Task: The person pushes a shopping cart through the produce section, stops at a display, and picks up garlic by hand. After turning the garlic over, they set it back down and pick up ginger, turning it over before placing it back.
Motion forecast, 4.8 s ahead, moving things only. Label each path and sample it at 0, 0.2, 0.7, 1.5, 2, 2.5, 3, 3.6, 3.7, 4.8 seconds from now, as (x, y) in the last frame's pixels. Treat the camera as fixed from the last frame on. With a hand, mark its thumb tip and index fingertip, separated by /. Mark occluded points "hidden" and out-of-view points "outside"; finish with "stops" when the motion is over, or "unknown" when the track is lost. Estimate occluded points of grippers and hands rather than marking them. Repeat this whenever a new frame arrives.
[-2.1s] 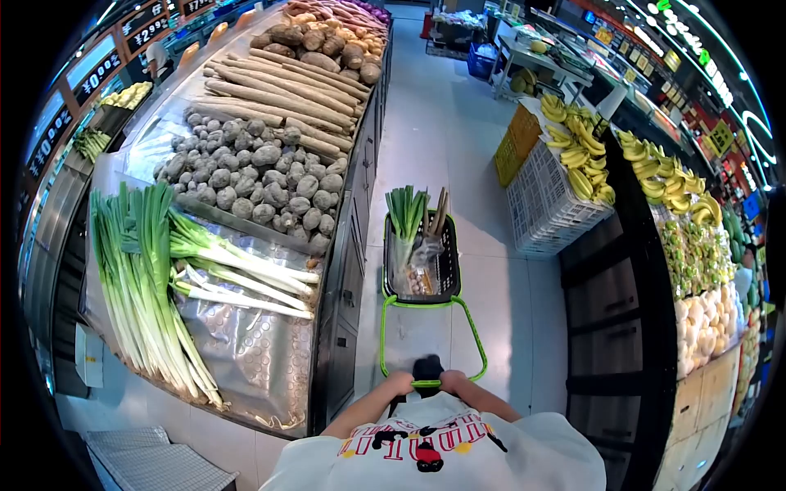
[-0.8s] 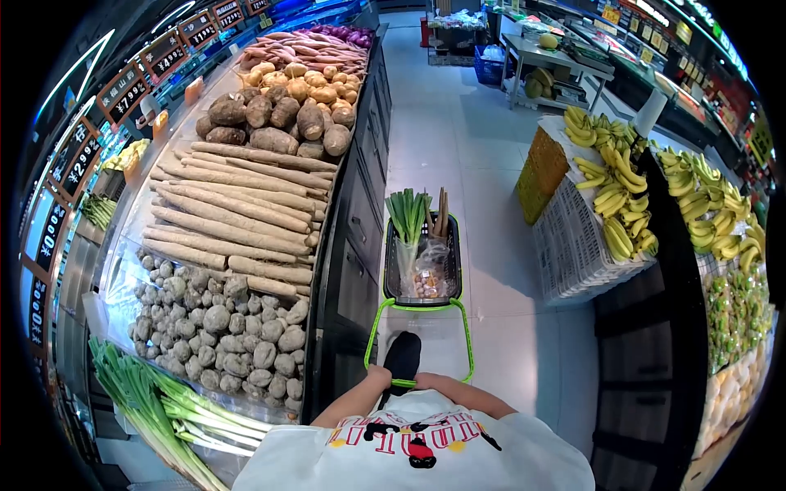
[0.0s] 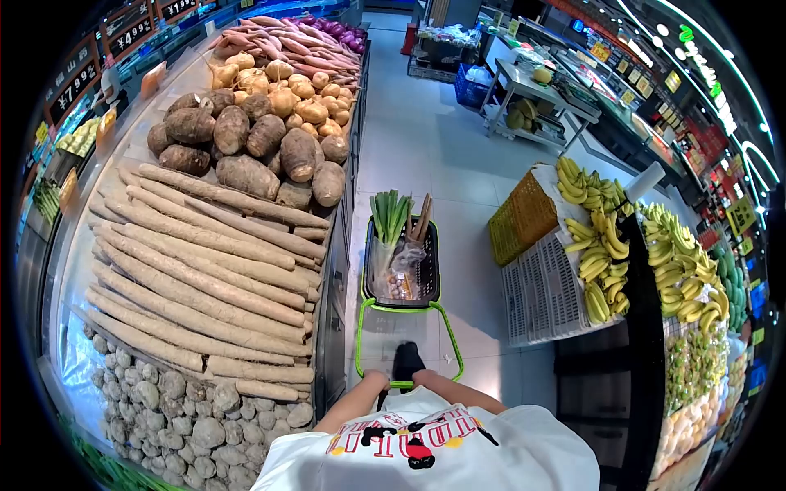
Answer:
black shopping cart with green handle: (403, 280) (404, 260) (414, 213) (413, 164) (411, 136) (418, 115) (420, 104) (408, 88) (406, 86) (411, 65)
left hand: (385, 389)/(380, 385) (382, 371)/(377, 367) (385, 305)/(381, 305) (398, 236)/(395, 237) (407, 201)/(401, 203) (401, 178)/(396, 182) (410, 142)/(405, 144) (415, 119)/(408, 122) (413, 117)/(406, 121) (429, 89)/(425, 93)
right hand: (412, 391)/(415, 385) (408, 374)/(412, 372) (411, 312)/(411, 310) (421, 236)/(421, 237) (431, 192)/(433, 195) (435, 145)/(434, 147) (431, 144)/(429, 145) (429, 123)/(427, 125) (428, 120)/(426, 122) (440, 80)/(440, 79)

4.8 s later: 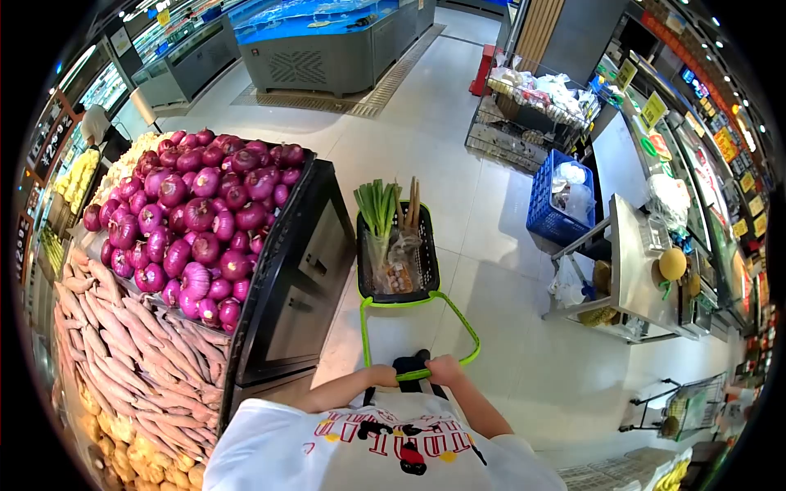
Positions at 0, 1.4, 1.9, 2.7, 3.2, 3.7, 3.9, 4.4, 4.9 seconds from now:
black shopping cart with green handle: (399, 271) (420, 186) (397, 178) (354, 134) (326, 138) (295, 133) (286, 133) (268, 129) (254, 126)
left hand: (397, 387)/(392, 383) (514, 244)/(503, 242) (489, 224)/(485, 234) (422, 179)/(419, 184) (399, 171)/(399, 176) (362, 149)/(363, 156) (350, 149)/(350, 155) (313, 147)/(311, 153) (292, 141)/(290, 146)
right hand: (430, 377)/(433, 370) (519, 220)/(518, 218) (502, 206)/(501, 202) (431, 153)/(430, 153) (407, 143)/(406, 144) (369, 132)/(370, 131) (357, 134)/(359, 133) (323, 134)/(326, 136) (300, 133)/(302, 138)

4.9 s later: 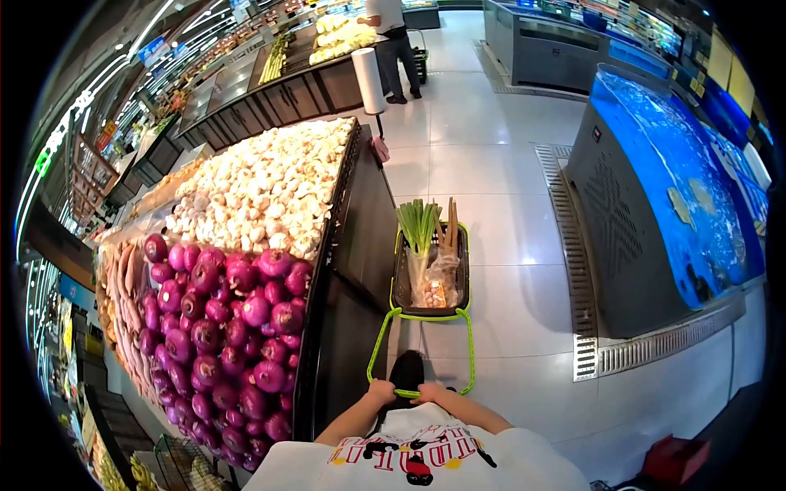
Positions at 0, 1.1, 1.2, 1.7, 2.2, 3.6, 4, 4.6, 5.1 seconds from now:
black shopping cart with green handle: (430, 287) (411, 204) (414, 198) (442, 172) (456, 138) (425, 101) (410, 85) (375, 104) (349, 108)
left hand: (394, 397)/(390, 393) (402, 312)/(399, 310) (404, 307)/(402, 306) (438, 278)/(433, 280) (491, 201)/(482, 210) (498, 118)/(499, 123) (480, 100)/(479, 105) (442, 94)/(446, 98) (399, 93)/(401, 97)
right hand: (408, 405)/(419, 395) (437, 303)/(440, 301) (439, 298)/(442, 295) (471, 253)/(469, 254) (506, 175)/(504, 174) (485, 102)/(486, 101) (467, 96)/(468, 96) (437, 95)/(444, 98) (407, 95)/(407, 98)

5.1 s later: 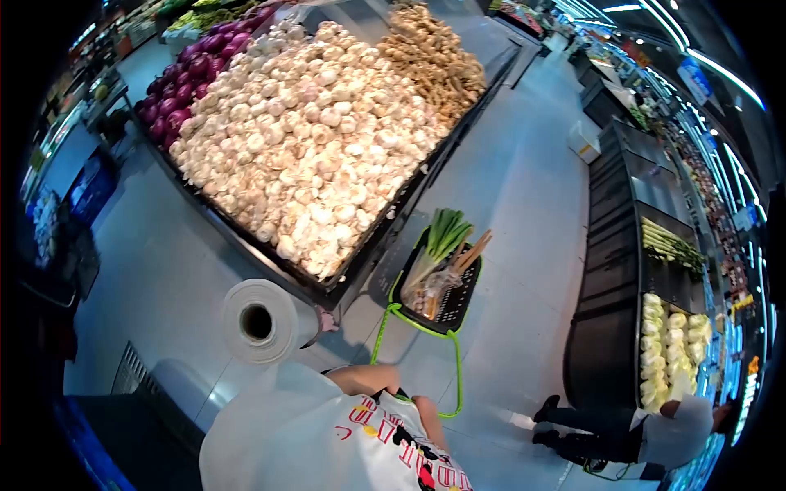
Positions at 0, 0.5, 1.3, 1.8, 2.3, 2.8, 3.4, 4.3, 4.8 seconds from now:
black shopping cart with green handle: (435, 298) (451, 264) (484, 214) (484, 210) (476, 198) (463, 197) (470, 165) stops
white garlic bulb: hidden hidden hidden hidden (322, 67) (317, 75) (318, 67) (368, 112) (373, 100)
left hand: (394, 394)/(395, 392) (399, 360)/(395, 357) (434, 295)/(434, 287) (453, 200)/(451, 193) (341, 80)/(329, 63) (335, 79)/(326, 68) (319, 68)/(312, 69) (376, 124)/(361, 110) (382, 120)/(360, 94)
right hand: (409, 406)/(410, 403) (426, 366)/(429, 366) (447, 292)/(448, 291) (454, 281)/(450, 280) (459, 252)/(457, 254) (460, 235)/(457, 241) (402, 107)/(395, 98) (375, 128)/(365, 110) (373, 108)/(365, 97)

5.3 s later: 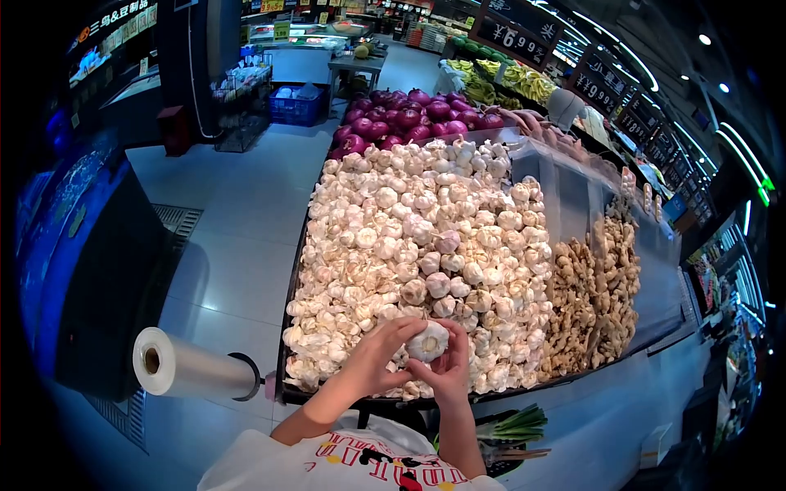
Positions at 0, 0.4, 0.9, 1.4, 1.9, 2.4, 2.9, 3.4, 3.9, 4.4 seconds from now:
white garlic bulb: (427, 341) (440, 349) (446, 364) (444, 364) (439, 358) (435, 358) (440, 332) (477, 240) (474, 232) hidden
left hand: (415, 371)/(424, 326) (428, 373)/(432, 334) (444, 383)/(445, 348) (445, 386)/(444, 345) (431, 382)/(445, 348) (429, 377)/(444, 345) (418, 361)/(425, 328) (403, 349)/(405, 321) (402, 349)/(404, 324) (400, 345)/(398, 322)
right hand: (411, 363)/(439, 323) (435, 368)/(446, 329) (464, 364)/(438, 352) (464, 371)/(442, 351) (432, 377)/(450, 341) (440, 370)/(440, 336) (428, 340)/(445, 315) (466, 243)/(482, 226) (463, 236)/(473, 216) (456, 166)/(465, 149)

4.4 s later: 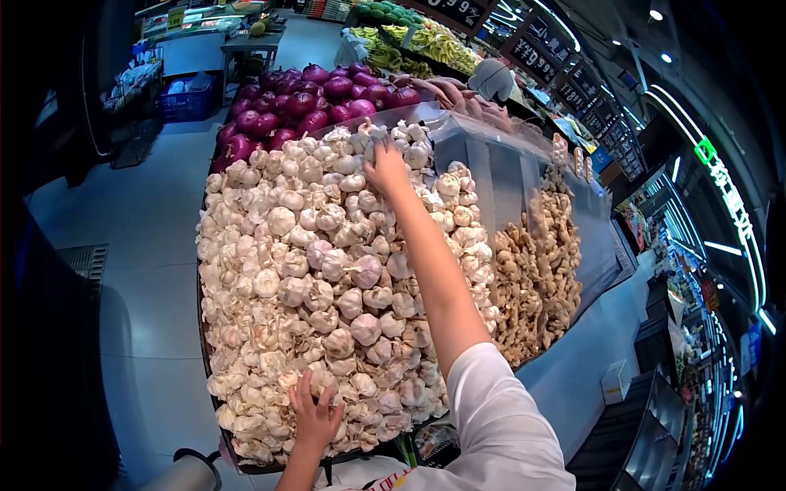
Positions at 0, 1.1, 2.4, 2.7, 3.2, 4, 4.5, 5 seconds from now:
white garlic bulb: (376, 151) (360, 427) (406, 462) (407, 461) (400, 457) (403, 449) (369, 434) (367, 435)
left hand: (342, 405)/(332, 386) (360, 445)/(341, 423) (395, 466)/(385, 436) (401, 472)/(383, 435) (391, 473)/(373, 433) (399, 471)/(398, 448) (375, 451)/(364, 428) (348, 434)/(364, 425)
right hand: (365, 164)/(375, 140) (364, 451)/(363, 402) (420, 486)/(425, 467) (421, 476)/(430, 470) (424, 463)/(426, 455) (411, 443)/(401, 426) (393, 438)/(380, 433) (373, 456)/(378, 423)

